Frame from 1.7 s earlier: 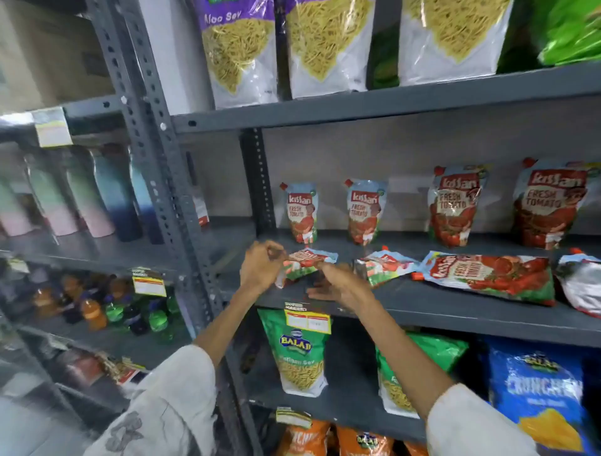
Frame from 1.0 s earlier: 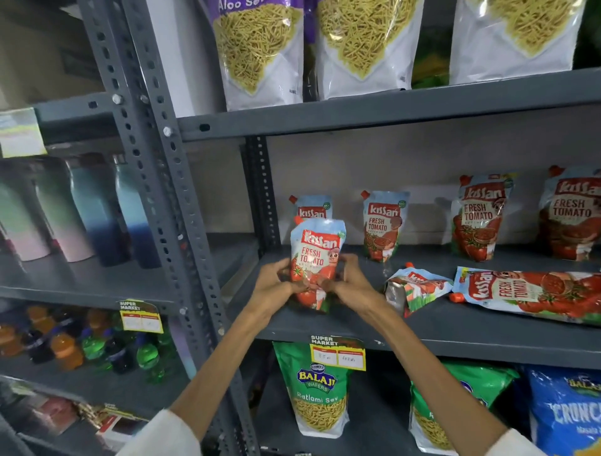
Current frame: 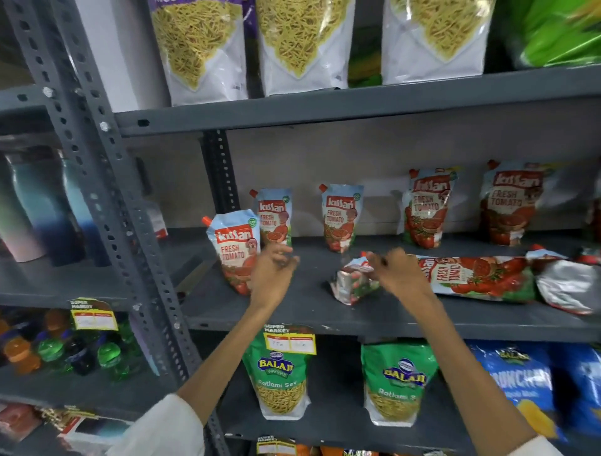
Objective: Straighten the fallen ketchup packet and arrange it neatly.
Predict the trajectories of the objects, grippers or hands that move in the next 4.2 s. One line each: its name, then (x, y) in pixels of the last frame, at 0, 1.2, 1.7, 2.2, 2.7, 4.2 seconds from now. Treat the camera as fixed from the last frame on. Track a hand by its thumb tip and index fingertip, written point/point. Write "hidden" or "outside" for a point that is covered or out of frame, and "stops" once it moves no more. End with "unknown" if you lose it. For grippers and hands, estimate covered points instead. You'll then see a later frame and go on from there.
small Kissan ketchup pouch: (357, 279) (323, 247) stops
large Kissan ketchup pouch: (474, 277) (474, 277) (474, 277) (471, 275) (444, 229) (438, 237)
left hand: (296, 257)/(291, 252) (324, 279)/(305, 249) (413, 283)/(408, 283) (494, 271)/(475, 278) (438, 249)/(423, 223) (598, 282)/(574, 273)
right hand: (368, 251)/(381, 274) (335, 270)/(339, 244) (431, 248)/(430, 250) (470, 262)/(470, 261) (463, 243)/(466, 217) (599, 266)/(590, 264)

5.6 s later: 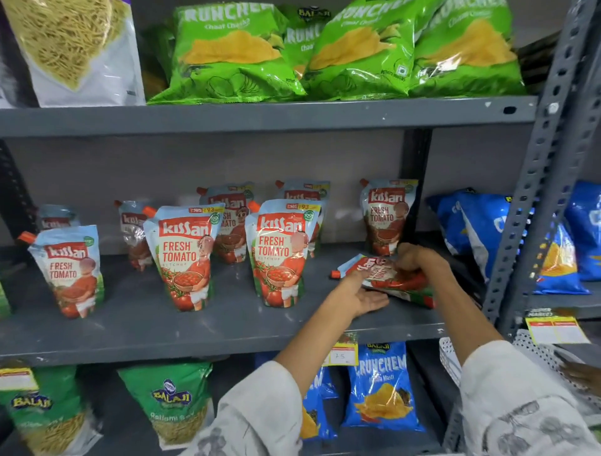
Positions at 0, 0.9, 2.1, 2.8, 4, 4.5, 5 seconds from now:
large Kissan ketchup pouch: (184, 257) (184, 257) (184, 257) (184, 257) (185, 256) (225, 258) (221, 258)
large Kissan ketchup pouch: (280, 252) (280, 252) (280, 252) (318, 252) (330, 253) stops
large Kissan ketchup pouch: (387, 279) (376, 249) (416, 249) stops
left hand: (377, 275)/(377, 288) (372, 280)/(357, 257) (282, 273)/(272, 263) (312, 282)/(297, 266) (176, 289)/(171, 268) (214, 291)/(206, 273) (155, 306)/(151, 284)
right hand: (396, 267)/(401, 264) (386, 266)/(396, 256) (306, 273)/(317, 254) (320, 289)/(326, 259) (176, 295)/(205, 263) (221, 293)/(240, 271) (183, 295)/(202, 282)

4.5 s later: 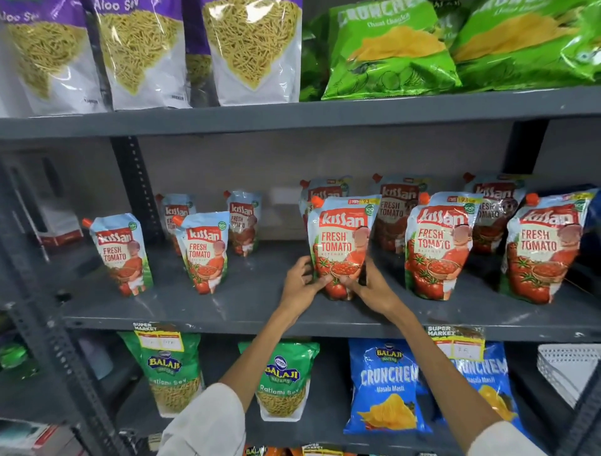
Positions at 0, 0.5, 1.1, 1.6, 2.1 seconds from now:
small Kissan ketchup pouch: (204, 251) (204, 251) (204, 250) (228, 253) (213, 251)
left hand: (333, 277)/(321, 260) (287, 286)/(280, 267) (194, 280)/(189, 262) (221, 283)/(216, 268) (145, 277)/(134, 268)
right hand: (340, 279)/(352, 260) (318, 277)/(334, 267) (198, 283)/(221, 261) (229, 285)/(246, 267) (175, 277)/(180, 271)

